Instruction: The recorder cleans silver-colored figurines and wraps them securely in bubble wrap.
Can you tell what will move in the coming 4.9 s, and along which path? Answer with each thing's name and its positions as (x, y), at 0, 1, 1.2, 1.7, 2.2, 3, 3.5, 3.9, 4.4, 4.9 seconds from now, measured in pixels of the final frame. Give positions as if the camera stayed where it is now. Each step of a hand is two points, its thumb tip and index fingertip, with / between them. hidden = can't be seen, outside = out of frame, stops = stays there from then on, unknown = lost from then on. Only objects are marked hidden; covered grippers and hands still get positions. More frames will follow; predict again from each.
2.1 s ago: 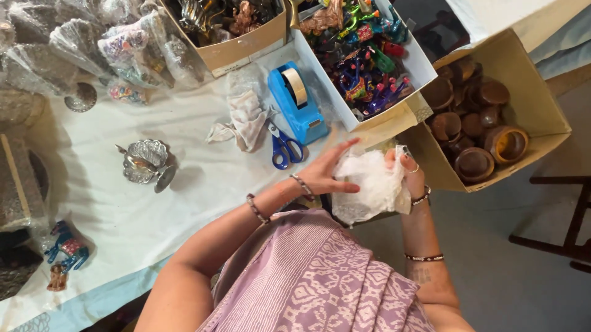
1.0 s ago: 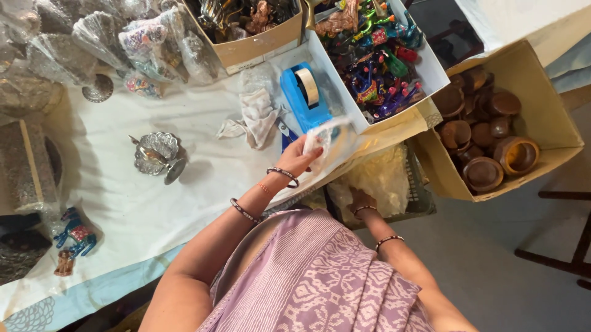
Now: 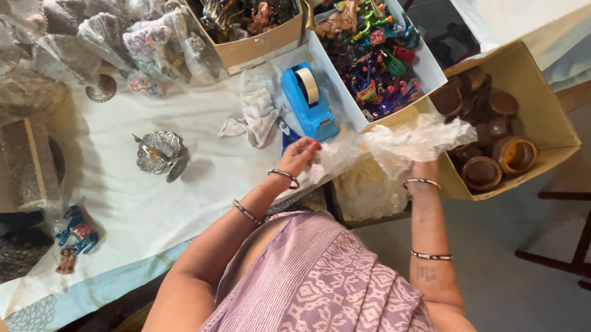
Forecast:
clear bubble wrap sheet: (416, 143) (306, 134) (323, 146) (299, 153) (262, 163) (194, 165) (153, 171) (122, 167) (122, 180) (69, 165)
left hand: (315, 145)/(320, 147) (278, 134)/(288, 134) (289, 141)/(303, 138) (270, 155)/(277, 148) (234, 157)/(243, 153) (211, 208)/(209, 191) (155, 212)/(145, 190) (100, 221)/(106, 218) (166, 229)/(151, 199) (42, 179)/(44, 172)
right hand: (419, 139)/(417, 132) (375, 134)/(358, 137) (352, 143)/(344, 141) (359, 180)/(361, 177) (347, 190)/(350, 190) (222, 150)/(217, 146) (186, 148)/(175, 145) (227, 138)/(227, 131) (210, 151)/(213, 145) (204, 158)/(208, 154)

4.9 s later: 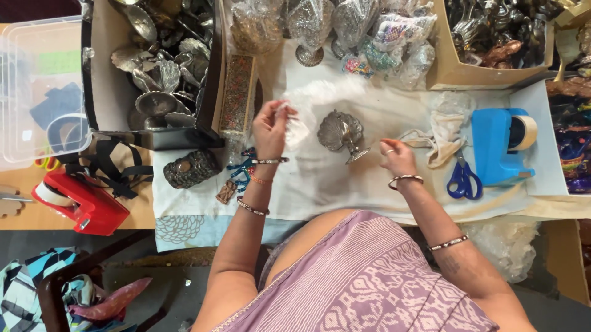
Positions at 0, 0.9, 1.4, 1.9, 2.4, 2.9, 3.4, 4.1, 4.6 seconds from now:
silver scalloped figurine with round base: (341, 133) (383, 163) (385, 158) (385, 158) (385, 158) (385, 158) (385, 158) (385, 158) (379, 163)
clear bubble wrap sheet: (312, 106) (308, 108) (321, 120) (329, 135) (336, 126) (337, 122) (348, 122) stops
left hand: (287, 108)/(291, 103) (333, 137)/(338, 134) (338, 169)/(336, 164) (306, 159)/(299, 135) (327, 132)/(331, 109) (337, 140)/(334, 115) (336, 159)/(331, 136) stops
right hand: (383, 144)/(382, 141) (398, 184)/(400, 176) (342, 166)/(337, 149) (334, 165)/(333, 139) (334, 165)/(334, 138) (339, 163)/(338, 139) (415, 149)/(421, 138) (404, 184)/(407, 176) (387, 187)/(384, 182)

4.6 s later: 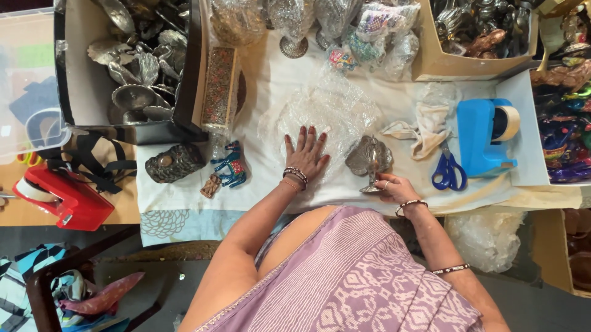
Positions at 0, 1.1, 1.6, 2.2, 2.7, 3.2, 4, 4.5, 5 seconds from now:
silver scalloped figurine with round base: (369, 160) (382, 121) (325, 137) (332, 139) (352, 117) (347, 127) (347, 126) (355, 124) (352, 120)
clear bubble wrap sheet: (323, 124) (323, 124) (323, 124) (323, 124) (323, 124) (323, 124) (348, 121) (352, 118) (355, 101)
left hand: (328, 156)/(323, 133) (322, 151)/(319, 133) (311, 133)/(312, 130) (314, 132)/(319, 129) (335, 175)/(334, 151) (334, 203)/(341, 170) (334, 157)/(333, 154) (351, 124)/(348, 117) (345, 118)/(342, 116)
right hand: (379, 182)/(375, 177) (361, 165)/(378, 146) (328, 170)/(338, 149) (348, 153)/(341, 132) (361, 143)/(368, 108) (361, 148)/(359, 115) (360, 148)/(359, 114) (361, 147)/(359, 117) (347, 137)/(348, 120)

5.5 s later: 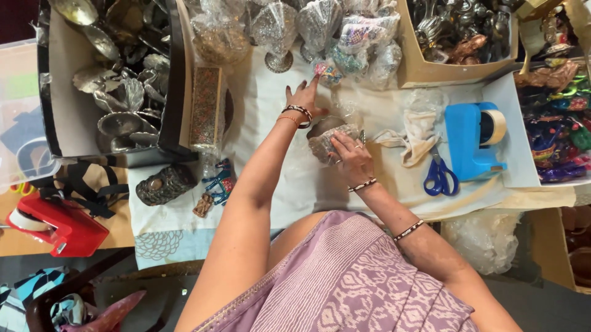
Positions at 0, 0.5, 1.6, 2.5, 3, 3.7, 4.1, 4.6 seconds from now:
silver scalloped figurine with round base: (332, 136) (337, 138) (332, 143) (339, 144) (339, 145) (332, 146) (335, 144) (343, 142)
clear bubble wrap sheet: (334, 129) (336, 135) (320, 147) (327, 145) (329, 145) (328, 147) (332, 144) (341, 142)
left hand: (325, 113)/(316, 76) (332, 118)/(328, 120) (273, 147)/(274, 151) (327, 156)/(335, 138) (326, 156)/(329, 139) (324, 151)/(328, 139) (336, 152)/(331, 123) (333, 160)/(332, 134)
right hand: (332, 154)/(333, 139) (334, 148)/(333, 135) (329, 158)/(338, 131) (355, 137)/(356, 108) (369, 144)/(363, 144) (339, 158)/(339, 128) (340, 150)/(338, 131) (476, 138)/(482, 137)

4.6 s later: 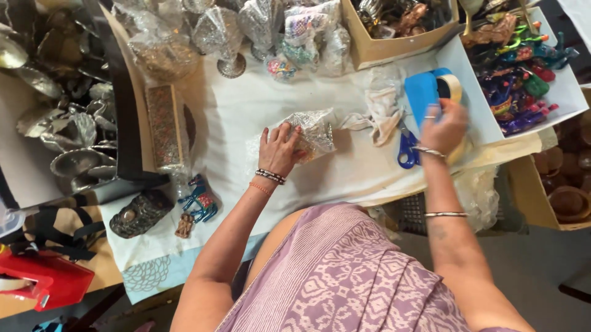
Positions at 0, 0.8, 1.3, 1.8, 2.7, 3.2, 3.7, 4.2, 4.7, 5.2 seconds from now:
strip of clear tape: hidden hidden (459, 139) (457, 141) (377, 136) (303, 135) (305, 133) (308, 137) (311, 140) hidden
left hand: (304, 154)/(298, 128) (301, 156)/(298, 129) (301, 156)/(298, 130) (301, 156)/(296, 130) (305, 154)/(300, 130) (299, 150)/(296, 134) (302, 152)/(299, 125) (301, 151)/(299, 126) (301, 152)/(296, 123) (289, 137)/(273, 110)
right hand: (435, 105)/(441, 103) (461, 118)/(459, 121) (483, 131)/(480, 139) (456, 144)/(455, 143) (386, 138)/(381, 128) (302, 131)/(302, 139) (304, 132)/(307, 142) (307, 137)/(315, 148) (314, 153)/(326, 155) (315, 147)/(301, 130)

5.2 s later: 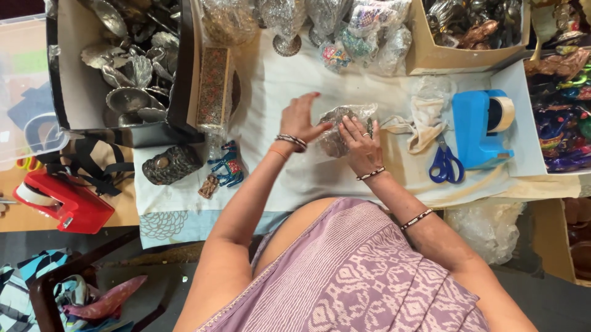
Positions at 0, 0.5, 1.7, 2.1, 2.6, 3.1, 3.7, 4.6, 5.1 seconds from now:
silver scalloped figurine with round base: (344, 131) (340, 133) (343, 128) (340, 126) (339, 123) (342, 121) (346, 121) (358, 124) (360, 126)
clear bubble wrap sheet: (339, 131) (331, 136) (335, 133) (336, 140) (336, 132) (340, 127) (344, 123) (355, 122) (358, 124)
left hand: (329, 127)/(320, 97) (310, 154)/(306, 133) (310, 135)/(305, 124) (326, 129)/(328, 129) (323, 130)/(322, 127) (330, 166)/(331, 144) (339, 138)/(334, 120) (342, 130)/(336, 126) (348, 133)/(346, 129)
right hand: (351, 143)/(342, 124) (350, 140)/(338, 128) (350, 161)/(333, 136) (358, 161)/(343, 139) (348, 153)/(333, 142) (344, 144)/(347, 142) (349, 142)/(358, 133) (343, 137)/(351, 143) (347, 145)/(348, 149)

